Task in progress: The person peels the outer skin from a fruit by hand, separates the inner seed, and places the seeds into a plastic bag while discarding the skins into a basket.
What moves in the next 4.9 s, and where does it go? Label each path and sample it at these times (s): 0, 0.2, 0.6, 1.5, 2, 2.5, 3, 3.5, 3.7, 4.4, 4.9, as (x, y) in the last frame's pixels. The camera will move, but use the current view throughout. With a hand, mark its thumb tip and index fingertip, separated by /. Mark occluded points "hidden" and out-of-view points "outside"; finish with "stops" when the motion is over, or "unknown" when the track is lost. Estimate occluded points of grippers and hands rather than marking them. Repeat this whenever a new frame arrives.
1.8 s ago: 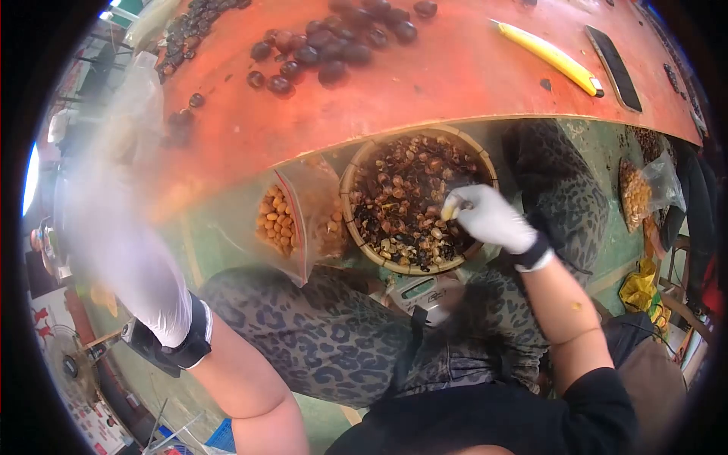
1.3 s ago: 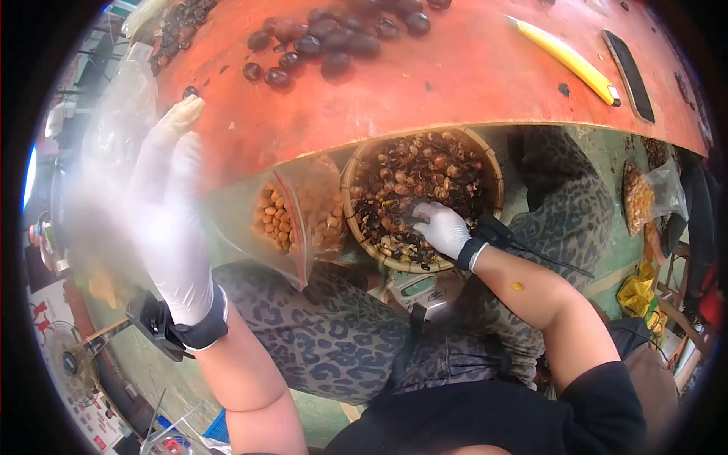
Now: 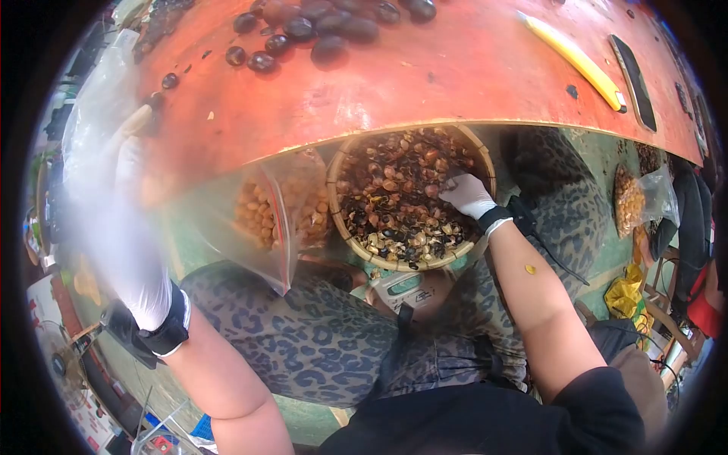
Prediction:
dark fruit with orange seed: hidden hidden hidden hidden hidden (380, 275) (391, 283) (380, 264) (380, 264) (359, 288) (363, 257)
left hand: (128, 144)/(132, 122) (136, 141)/(141, 119) (139, 143)/(146, 114) (430, 278)/(416, 236) (403, 315)/(415, 273) (375, 277)/(402, 227) (403, 301)/(383, 261) (361, 287)/(366, 223) (365, 295)/(364, 230) (378, 308)/(344, 294) (371, 280)/(348, 240)
right hand: (441, 196)/(450, 191) (439, 197)/(445, 195) (442, 190)/(441, 192) (425, 270)/(435, 234) (443, 307)/(427, 305) (486, 29)/(482, 4) (517, 13)/outside (568, 58)/(569, 15) (527, 230)/(536, 136) (401, 345)/(387, 260) (420, 284)/(405, 230)

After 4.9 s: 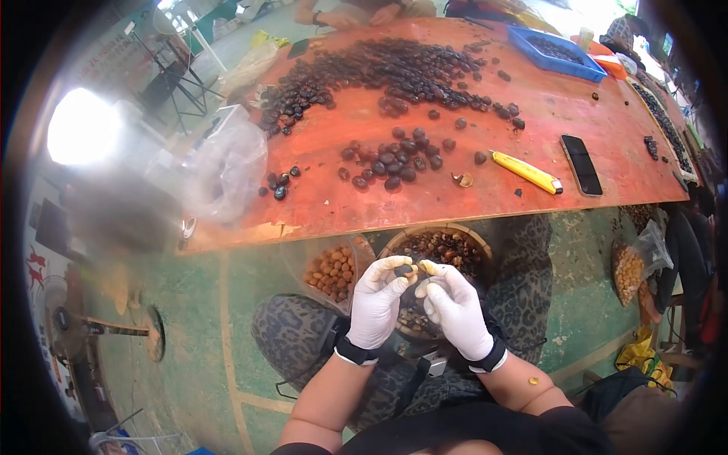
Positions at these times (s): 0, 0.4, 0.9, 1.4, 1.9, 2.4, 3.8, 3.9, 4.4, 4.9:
dark fruit with orange seed: (404, 271) (406, 273) (397, 278) (397, 280) (402, 277) (404, 276) (393, 275) (393, 275) (412, 283) (404, 282)
small wooden-handled peeling knife: (419, 289) (424, 290) (426, 297) (429, 304) (432, 311) (425, 289) hidden hidden hidden hidden
left hand: (406, 282)/(398, 262) (407, 283)/(402, 260) (407, 292)/(395, 272) (407, 291)/(396, 271) (400, 278)/(403, 263) (407, 283)/(403, 261) (401, 286)/(388, 269) (401, 283)/(390, 268) (411, 291)/(416, 277) (410, 288)/(407, 271)
right hand: (429, 288)/(423, 264) (420, 300)/(424, 267) (414, 307)/(410, 271) (415, 300)/(410, 269) (424, 282)/(413, 269) (427, 295)/(424, 262) (410, 297)/(404, 265) (410, 296)/(401, 269) (443, 272)/(437, 252) (425, 302)/(414, 271)

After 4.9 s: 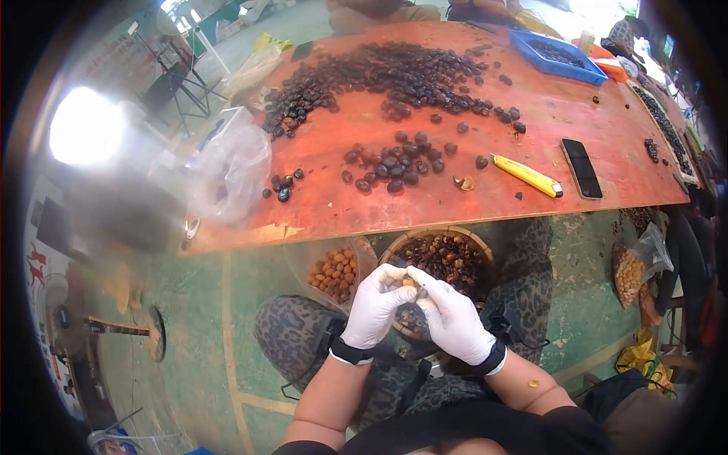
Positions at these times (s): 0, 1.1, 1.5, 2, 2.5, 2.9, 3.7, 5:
dark fruit with orange seed: (481, 163) (481, 163) (481, 163) (481, 163) (481, 163) (481, 163) (413, 266) (400, 279)
broken piece of fruit skin: (463, 182) (463, 182) (463, 182) (463, 182) (463, 182) (432, 257) hidden hidden
left hand: (412, 289)/(409, 273) (411, 283)/(415, 272) (405, 290)/(401, 269) (404, 285)/(405, 266) (345, 265)/(341, 246) (375, 264)/(373, 251) (400, 275)/(405, 253) (404, 289)/(393, 268)
right hand: (426, 303)/(416, 272) (430, 286)/(423, 273) (428, 300)/(429, 263) (422, 294)/(421, 266) (473, 193)/(485, 168) (451, 206)/(456, 191) (431, 288)/(430, 249) (411, 307)/(416, 265)

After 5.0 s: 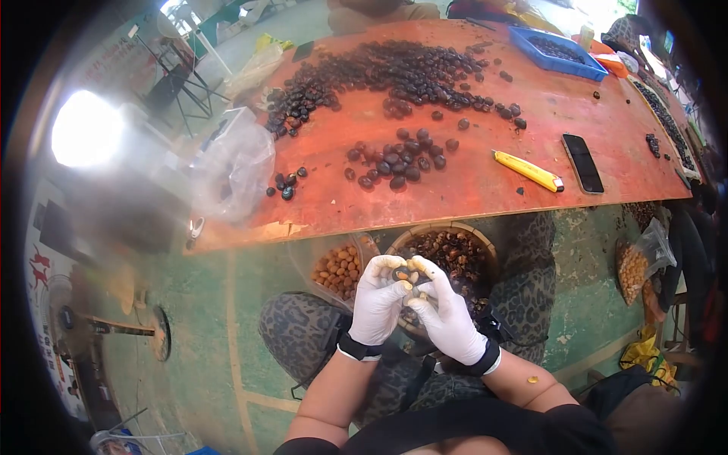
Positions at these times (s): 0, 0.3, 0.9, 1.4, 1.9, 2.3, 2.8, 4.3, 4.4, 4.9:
dark fruit with orange seed: (403, 274) (397, 276) (397, 274) (402, 273) (404, 275) (407, 276) (401, 277) (404, 284) (404, 287) (414, 288)
left hand: (407, 284)/(396, 263) (404, 285)/(390, 266) (401, 282)/(392, 265) (407, 283)/(395, 265) (405, 286)/(400, 266) (408, 286)/(403, 265) (410, 282)/(400, 261) (413, 291)/(406, 275) (410, 295)/(405, 280) (420, 300)/(419, 280)
right hand: (414, 301)/(419, 260) (408, 300)/(408, 263) (428, 282)/(424, 260) (413, 292)/(410, 263) (426, 291)/(424, 261) (420, 298)/(417, 268) (417, 294)/(412, 270) (422, 305)/(412, 275) (423, 306)/(411, 280) (448, 286)/(443, 249)

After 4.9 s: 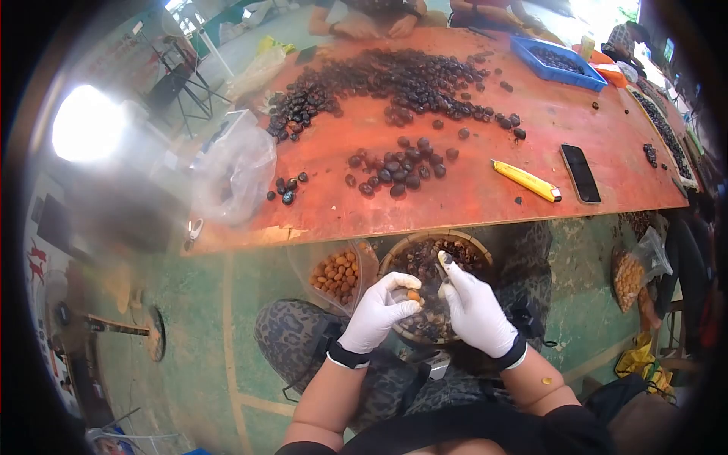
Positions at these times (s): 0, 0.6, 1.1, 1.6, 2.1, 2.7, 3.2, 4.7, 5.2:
dark fruit with orange seed: (413, 295) (404, 289) (410, 289) (403, 285) (399, 287) (407, 289) (405, 286) (402, 280) (397, 274)
left hand: (419, 307)/(417, 286) (412, 298)/(400, 281) (408, 293)/(409, 278) (407, 294)/(396, 276) (406, 295)/(397, 278) (408, 297)/(410, 278) (411, 293)/(408, 275) (405, 290)/(401, 271) (393, 280)/(392, 262)
right hand: (447, 293)/(442, 257) (421, 313)/(414, 280) (448, 281)/(440, 261) (419, 310)/(416, 271) (417, 306)/(409, 274) (428, 295)/(424, 287) (429, 311)/(420, 274) (419, 304)/(419, 268) (425, 291)/(420, 266)

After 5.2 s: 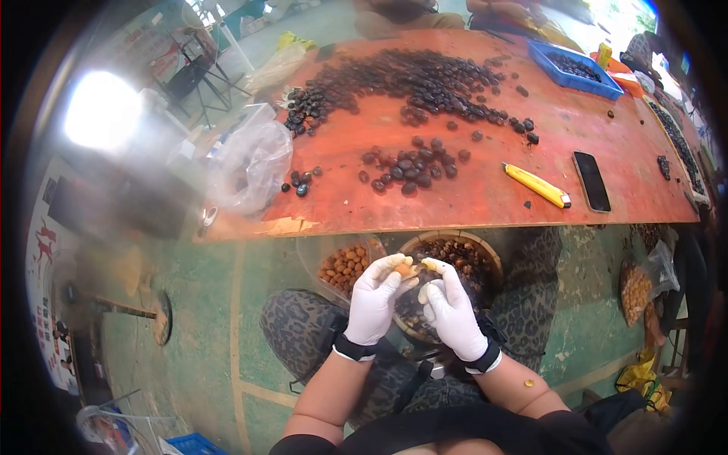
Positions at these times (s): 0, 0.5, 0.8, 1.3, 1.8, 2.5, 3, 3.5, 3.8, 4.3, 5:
dark fruit with orange seed: (364, 176) (364, 176) (358, 179) (410, 267) (407, 274) (410, 267) (408, 271) (406, 274) (408, 272) (410, 272) (404, 272)
left hand: (398, 275)/(399, 257) (358, 202)/(358, 179) (360, 187)/(357, 169) (410, 279)/(405, 253) (410, 284)/(407, 263) (410, 277)/(409, 254) (414, 279)/(414, 257) (407, 280)/(409, 262) (409, 280)/(410, 260) (412, 282)/(409, 263) (404, 280)/(398, 260)
right hand: (429, 288)/(426, 263) (434, 293)/(430, 267) (441, 298)/(438, 271) (431, 300)/(435, 259) (424, 302)/(424, 258) (426, 295)/(427, 259) (424, 296)/(421, 262) (418, 294)/(413, 266) (420, 295)/(414, 268) (425, 293)/(415, 270) (418, 305)/(423, 264)

